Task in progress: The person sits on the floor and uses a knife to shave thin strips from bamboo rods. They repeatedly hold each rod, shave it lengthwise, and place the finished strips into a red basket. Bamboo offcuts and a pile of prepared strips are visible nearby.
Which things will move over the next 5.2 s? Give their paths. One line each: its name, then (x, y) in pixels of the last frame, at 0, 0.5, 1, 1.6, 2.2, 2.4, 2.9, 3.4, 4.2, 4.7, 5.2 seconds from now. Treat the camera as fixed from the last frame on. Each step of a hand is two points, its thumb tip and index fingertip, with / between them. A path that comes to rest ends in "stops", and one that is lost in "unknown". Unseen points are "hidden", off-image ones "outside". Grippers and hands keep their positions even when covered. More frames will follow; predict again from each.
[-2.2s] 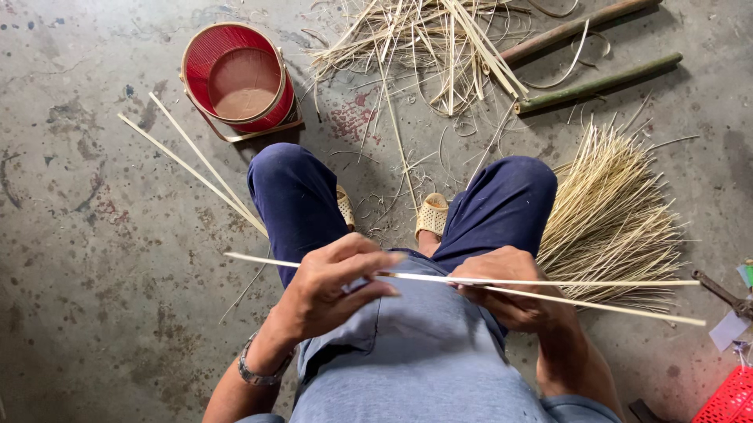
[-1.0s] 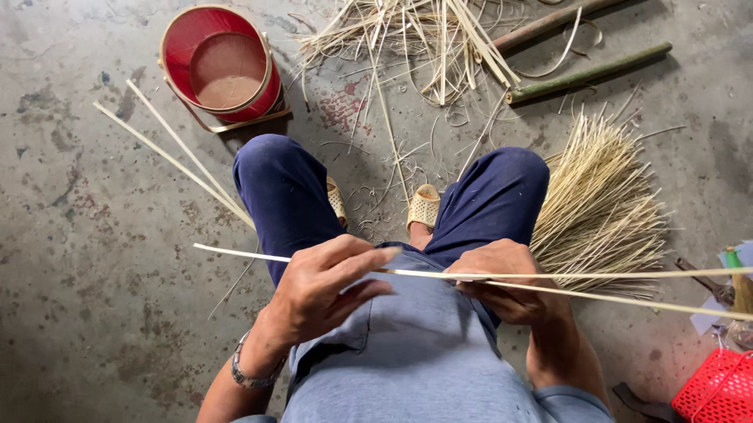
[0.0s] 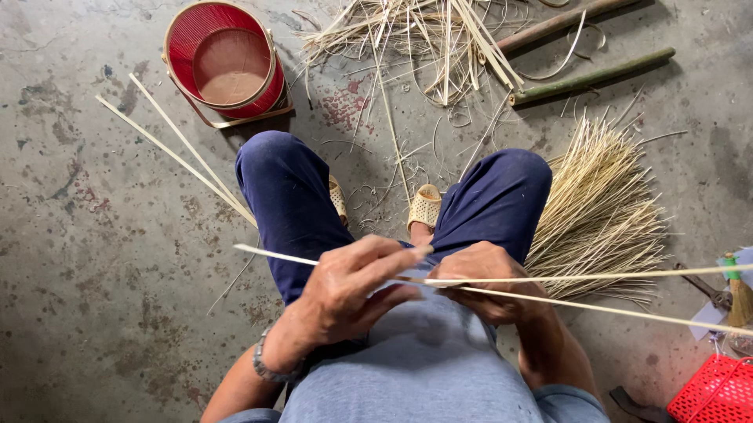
knife with wooden handle: (447, 284) (449, 281) (443, 276) (436, 278) (452, 273) (443, 274) (436, 273) (428, 273) (414, 269) (407, 262) (477, 245)
long thin bamboo strip: (500, 284) (511, 278) (511, 274) (527, 270) (527, 267) (529, 264) (537, 270) (547, 261) (540, 224) (502, 186) (410, 107)
left hand: (411, 291)/(413, 257) (399, 287)/(397, 272) (406, 292)/(405, 259) (409, 282)/(413, 263) (383, 277)/(386, 261) (389, 280)/(390, 266) (397, 282)/(396, 256) (405, 282)/(405, 260) (393, 252)/(415, 228) (467, 223)/(465, 231) (427, 69)/(435, 76)
right hand: (446, 289)/(442, 286) (440, 287)/(431, 280) (436, 286)/(432, 275) (429, 289)/(427, 281) (441, 281)/(436, 273) (435, 282)/(429, 275) (429, 283)/(426, 276) (421, 286)/(421, 280) (417, 285)/(411, 282) (417, 276)/(406, 273) (443, 248)/(435, 245)

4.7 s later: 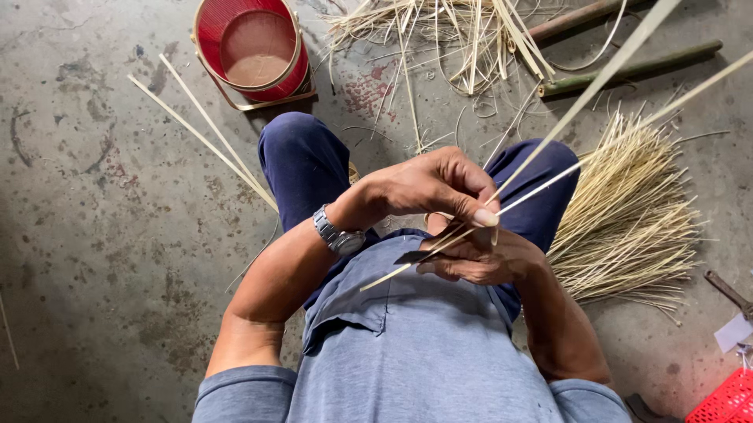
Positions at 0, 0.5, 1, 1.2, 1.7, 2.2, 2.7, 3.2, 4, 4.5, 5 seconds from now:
knife with wooden handle: (424, 256) (496, 243) (501, 240) (518, 248) (566, 275) (562, 286) (616, 272) (516, 187) (523, 163) (508, 197) (453, 228)
long thin bamboo strip: (524, 188) (435, 104) (471, 88) (544, 68) (748, 181) hidden hidden hidden hidden hidden hidden
long thin bamboo strip: (412, 106) (412, 106) (412, 106) (412, 106) (412, 106) (412, 106) (412, 106) (412, 106) outside hidden (511, 278)
left hand: (488, 218)/(485, 227) (457, 62)/(464, 70) (511, 84)/(509, 88) (584, 134)/(592, 116) (466, 161)/(464, 148) (421, 179)/(414, 173) (411, 192)/(406, 191) (406, 153)/(397, 151) (405, 122)/(401, 120) (453, 180)/(456, 171) (489, 226)/(509, 202)
right hand: (433, 271)/(422, 268) (460, 244)/(452, 241) (468, 224)/(463, 218) (492, 226)/(490, 222) (577, 237)/(575, 243) (565, 246)/(562, 255) (629, 229)/(619, 226) (525, 153)/(503, 150) (512, 155)/(490, 150) (498, 156)/(489, 147) (434, 215)/(435, 219)

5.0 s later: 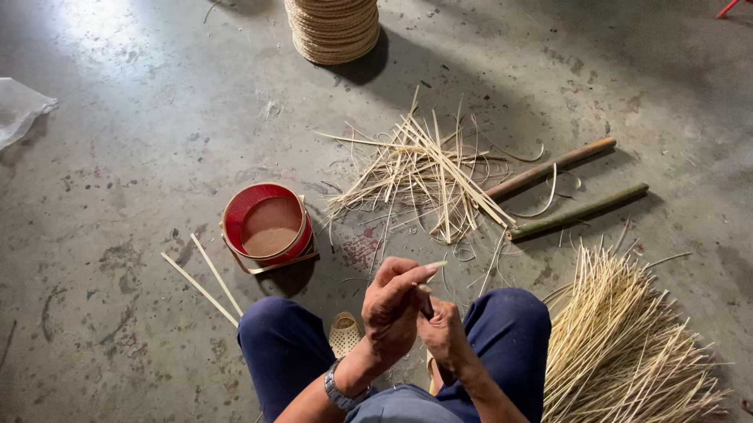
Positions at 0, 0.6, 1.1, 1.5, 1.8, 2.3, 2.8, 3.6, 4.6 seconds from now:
knife with wooden handle: (428, 311) (484, 330) (444, 347) (441, 350) (441, 349) (447, 379) (439, 383) (435, 369) (431, 372)
long thin bamboo strip: (406, 282) (359, 282) (357, 286) (356, 287) (357, 287) (356, 287) (352, 292) (358, 301) (357, 301)
left hand: (430, 287)/(434, 267) (422, 332)/(424, 301) (421, 348)/(422, 326) (422, 347)/(422, 325) (422, 347)/(424, 325) (417, 361)/(418, 339) (411, 367)/(412, 344) (416, 368)/(418, 342) (417, 369)/(419, 346)
right hand: (412, 302)/(414, 306) (468, 334)/(458, 318) (443, 360)/(434, 335) (440, 362)/(430, 335) (439, 361)/(430, 336) (442, 380)/(429, 351) (445, 386)/(427, 356) (434, 379)/(428, 362) (438, 383)/(431, 365)

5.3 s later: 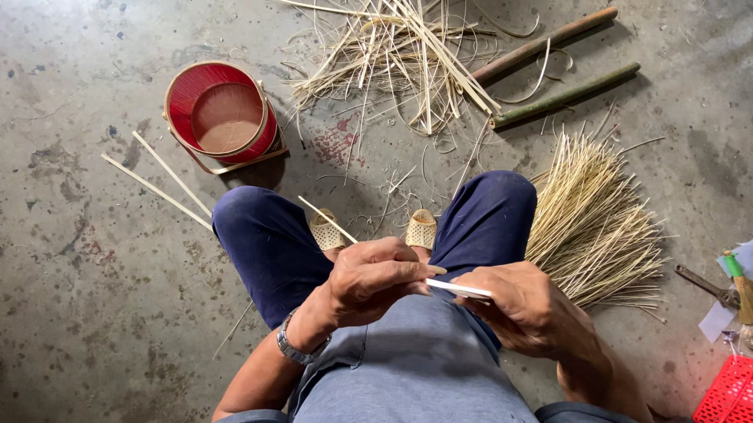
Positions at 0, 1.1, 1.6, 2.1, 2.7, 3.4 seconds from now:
knife with wooden handle: (473, 297) (503, 297) (477, 275) (518, 302) (481, 284) (464, 284)
long thin bamboo strip: (382, 258) (412, 264) (423, 264) (443, 293) (460, 280) (475, 279)
left hand: (430, 292)/(434, 270) (449, 291)/(460, 269) (443, 290)/(457, 247) (427, 296)/(433, 276) (451, 292)/(462, 265) (421, 291)/(432, 272)
right hand: (460, 302)/(458, 289) (490, 300)/(488, 282) (476, 284)/(475, 283) (509, 304)/(500, 295) (467, 288)/(464, 286) (447, 291)/(446, 285)

